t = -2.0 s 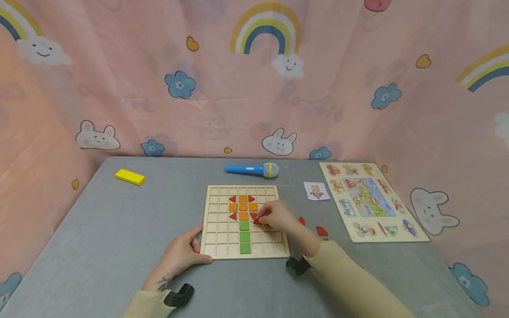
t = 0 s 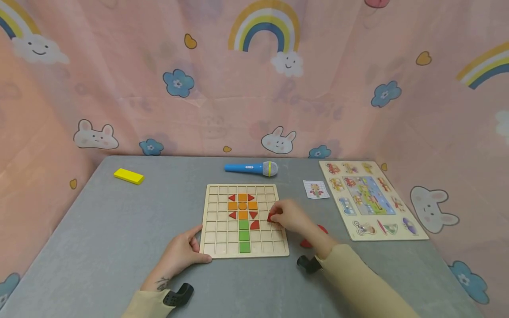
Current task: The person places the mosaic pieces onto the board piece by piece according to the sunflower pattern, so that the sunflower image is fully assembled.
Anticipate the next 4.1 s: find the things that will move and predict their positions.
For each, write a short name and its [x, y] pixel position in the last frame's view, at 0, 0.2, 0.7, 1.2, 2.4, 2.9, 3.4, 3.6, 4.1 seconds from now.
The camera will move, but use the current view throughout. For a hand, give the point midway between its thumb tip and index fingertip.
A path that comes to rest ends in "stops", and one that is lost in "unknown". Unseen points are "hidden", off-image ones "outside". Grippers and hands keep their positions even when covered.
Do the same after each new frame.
red quarter-circle mosaic piece: [271, 217] [265, 223] stops
red quarter-circle mosaic piece: [323, 229] [323, 229] [323, 229] hidden [265, 230] [254, 235] stops
right hand: [278, 217] [271, 221] [270, 223] [298, 216] [272, 229] [262, 232] [263, 233] [263, 234] [279, 219]

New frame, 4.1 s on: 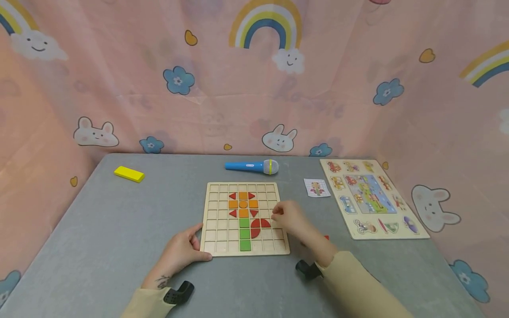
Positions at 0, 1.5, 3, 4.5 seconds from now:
red quarter-circle mosaic piece: [327, 238] [327, 238] hidden [223, 224]
right hand: [279, 218] [246, 218] [325, 238] [230, 222]

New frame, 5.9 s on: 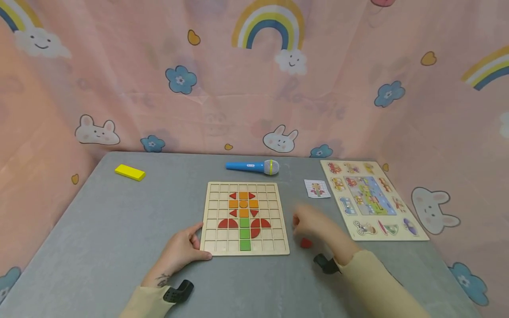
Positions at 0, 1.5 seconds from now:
red quarter-circle mosaic piece: [305, 243] [232, 231]
right hand: [301, 229] [242, 230]

